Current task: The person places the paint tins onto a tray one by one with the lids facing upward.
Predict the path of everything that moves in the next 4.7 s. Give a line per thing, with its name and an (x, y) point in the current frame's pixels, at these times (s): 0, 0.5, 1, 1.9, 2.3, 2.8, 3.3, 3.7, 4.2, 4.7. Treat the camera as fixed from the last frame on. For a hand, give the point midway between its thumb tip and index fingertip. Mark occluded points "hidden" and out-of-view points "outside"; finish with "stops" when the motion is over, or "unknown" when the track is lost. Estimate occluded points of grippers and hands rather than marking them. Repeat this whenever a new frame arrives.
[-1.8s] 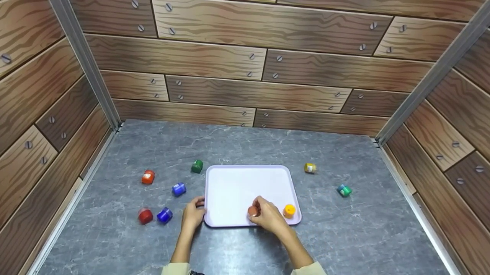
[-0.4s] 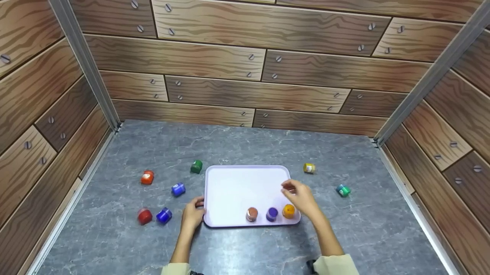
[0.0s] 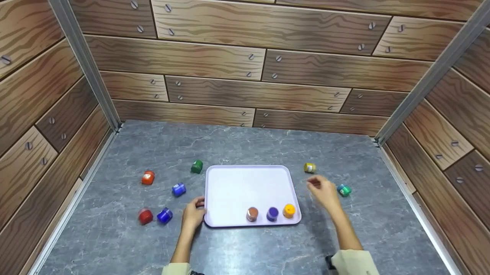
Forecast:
paint tin with teal-green lid: (345, 190) (345, 190) (345, 190) (345, 188) (344, 188) (342, 189) (342, 189) (340, 190) (335, 188) (329, 188)
right hand: (313, 184) (339, 183) (352, 186) (348, 189) (346, 190) (346, 190) (345, 191) (343, 191) (338, 190) (332, 189)

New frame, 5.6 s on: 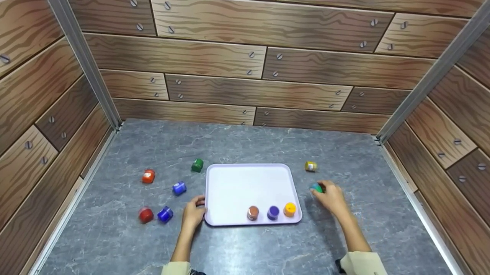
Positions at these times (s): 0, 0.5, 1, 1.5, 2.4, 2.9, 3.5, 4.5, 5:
paint tin with teal-green lid: (317, 188) (309, 188) (302, 189) (293, 189) (289, 191) stops
right hand: (320, 188) (311, 190) (305, 190) (297, 190) (294, 193) (293, 194) (294, 194) (318, 170) (321, 171)

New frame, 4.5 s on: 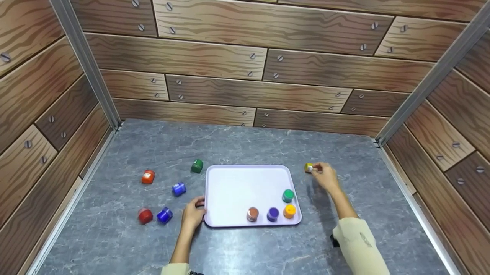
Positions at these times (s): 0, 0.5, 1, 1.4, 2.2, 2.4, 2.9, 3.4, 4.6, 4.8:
yellow paint tin: (310, 168) (310, 168) (309, 169) (307, 172) (306, 174) (305, 174) (306, 175) (305, 175) (303, 177) (302, 178)
right hand: (318, 172) (320, 172) (315, 172) (314, 173) (310, 177) (310, 177) (310, 178) (310, 178) (306, 180) (306, 181)

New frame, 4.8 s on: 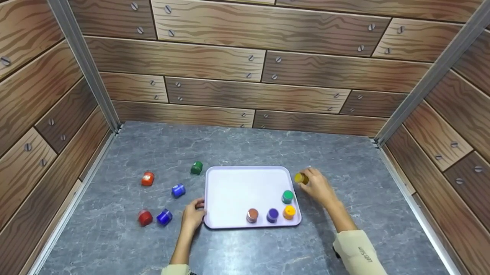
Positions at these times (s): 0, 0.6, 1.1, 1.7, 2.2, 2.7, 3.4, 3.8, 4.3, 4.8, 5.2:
yellow paint tin: (301, 179) (297, 181) (292, 183) (284, 187) (276, 191) (273, 192) (272, 197) stops
right hand: (305, 182) (300, 184) (295, 186) (287, 190) (280, 193) (277, 194) (277, 199) (277, 200) (284, 195) (304, 195) (302, 199)

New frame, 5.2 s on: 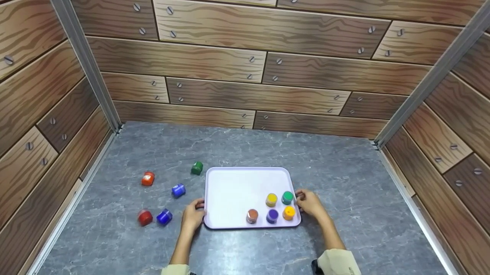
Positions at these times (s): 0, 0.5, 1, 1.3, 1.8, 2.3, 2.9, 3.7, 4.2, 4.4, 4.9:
dark blue paint tin: (165, 217) (165, 217) (166, 216) (166, 215) (167, 214) (167, 214) (167, 213) (173, 209) (185, 203) (190, 202) (198, 201)
left hand: (213, 208) (211, 205) (188, 203) (178, 207) (178, 213) (177, 217) (177, 216) (183, 210) (196, 204) (200, 203) (208, 202)

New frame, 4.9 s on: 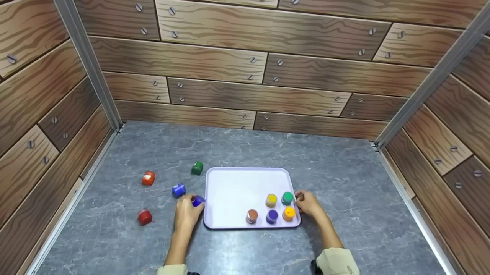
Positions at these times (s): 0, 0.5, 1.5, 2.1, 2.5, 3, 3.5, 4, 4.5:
dark blue paint tin: (198, 201) (205, 199) (212, 196) stops
left hand: (208, 202) (215, 199) (221, 198) (223, 198) (223, 199) (224, 197) (214, 190) (190, 193) (162, 205)

